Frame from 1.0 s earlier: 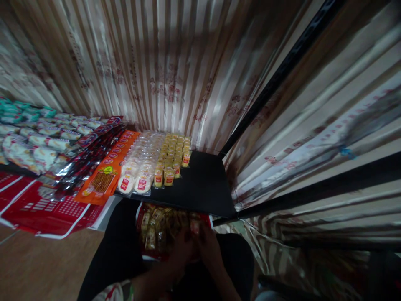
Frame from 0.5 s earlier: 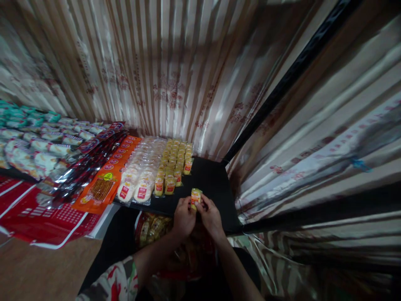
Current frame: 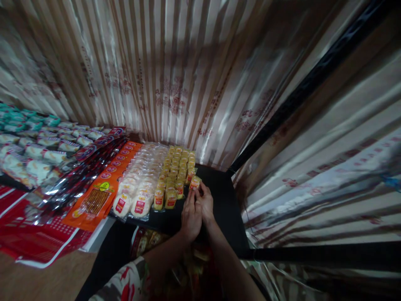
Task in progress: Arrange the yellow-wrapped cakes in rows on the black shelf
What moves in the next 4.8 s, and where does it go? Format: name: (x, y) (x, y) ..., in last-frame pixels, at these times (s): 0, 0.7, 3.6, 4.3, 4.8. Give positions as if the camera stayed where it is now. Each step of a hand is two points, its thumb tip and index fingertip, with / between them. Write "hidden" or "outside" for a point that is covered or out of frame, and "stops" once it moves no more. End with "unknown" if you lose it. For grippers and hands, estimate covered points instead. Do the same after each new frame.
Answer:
yellow-wrapped cake: hidden hidden (193, 259) (201, 205) (193, 187)
left hand: (197, 202)/(195, 191) (193, 196)/(191, 188) (184, 262)/(190, 247) (198, 222)/(198, 205) (193, 207)/(192, 194)
right hand: (196, 188)/(198, 182) (193, 189)/(193, 180) (202, 262)/(200, 257) (199, 209)/(201, 203) (192, 189)/(194, 184)

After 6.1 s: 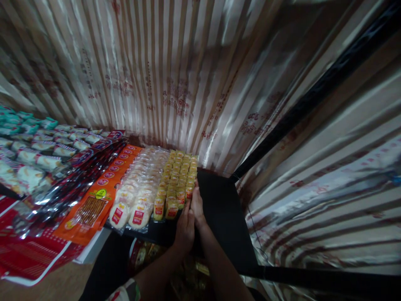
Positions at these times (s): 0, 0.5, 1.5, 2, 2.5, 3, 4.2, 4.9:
yellow-wrapped cake: hidden hidden hidden hidden (146, 246) (175, 261) (190, 202) (189, 200)

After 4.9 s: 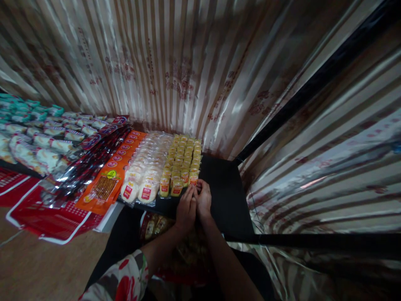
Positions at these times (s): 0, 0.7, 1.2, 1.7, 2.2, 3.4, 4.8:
yellow-wrapped cake: hidden hidden hidden (188, 241) (197, 226) (188, 188) (184, 186)
left hand: (194, 199)/(196, 187) (176, 257)/(184, 248) (172, 256)/(176, 241) (183, 245)/(184, 229) (192, 236)/(186, 225) (183, 205)/(180, 190) (181, 208)/(178, 190)
right hand: (195, 186)/(196, 182) (186, 251)/(183, 246) (186, 254)/(186, 248) (196, 255)/(192, 243) (201, 233)/(205, 221) (192, 189)/(195, 182) (189, 188)/(187, 187)

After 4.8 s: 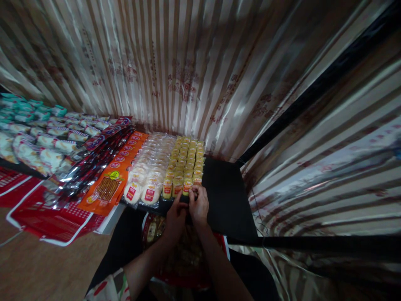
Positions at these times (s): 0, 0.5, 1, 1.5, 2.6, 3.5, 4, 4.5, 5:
yellow-wrapped cake: hidden hidden hidden hidden hidden hidden (175, 241) (192, 243) (198, 228)
left hand: (185, 210)/(181, 191) (185, 211)/(182, 192) (184, 211)/(183, 193) (186, 211)/(187, 198) (157, 242)/(158, 238) (161, 248)/(162, 242) (174, 241)/(173, 231) (180, 255)/(181, 244) (186, 242)/(188, 234)
right hand: (193, 190)/(191, 189) (190, 190)/(190, 185) (194, 191)/(194, 186) (200, 195)/(198, 186) unknown

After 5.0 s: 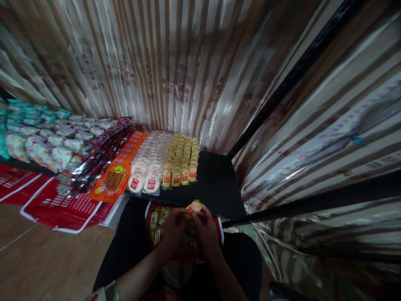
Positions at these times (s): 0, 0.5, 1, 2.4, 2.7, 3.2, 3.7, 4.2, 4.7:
yellow-wrapped cake: (194, 208) (198, 184) (194, 179) stops
left hand: (184, 220)/(186, 214) (186, 205)/(193, 195) (185, 198)/(190, 186) (191, 197)/(196, 185) (190, 196)/(195, 184) (193, 196)/(196, 187) (192, 196)/(196, 187) (188, 194)/(197, 185) (188, 195)/(197, 183)
right hand: (194, 213)/(198, 204) (199, 187)/(202, 177) (196, 182)/(198, 171) (206, 166)/(200, 163) (208, 163)/(200, 160) (208, 160)/(201, 158) (207, 155)/(200, 153) (206, 151)/(199, 150) (206, 149)/(199, 147)

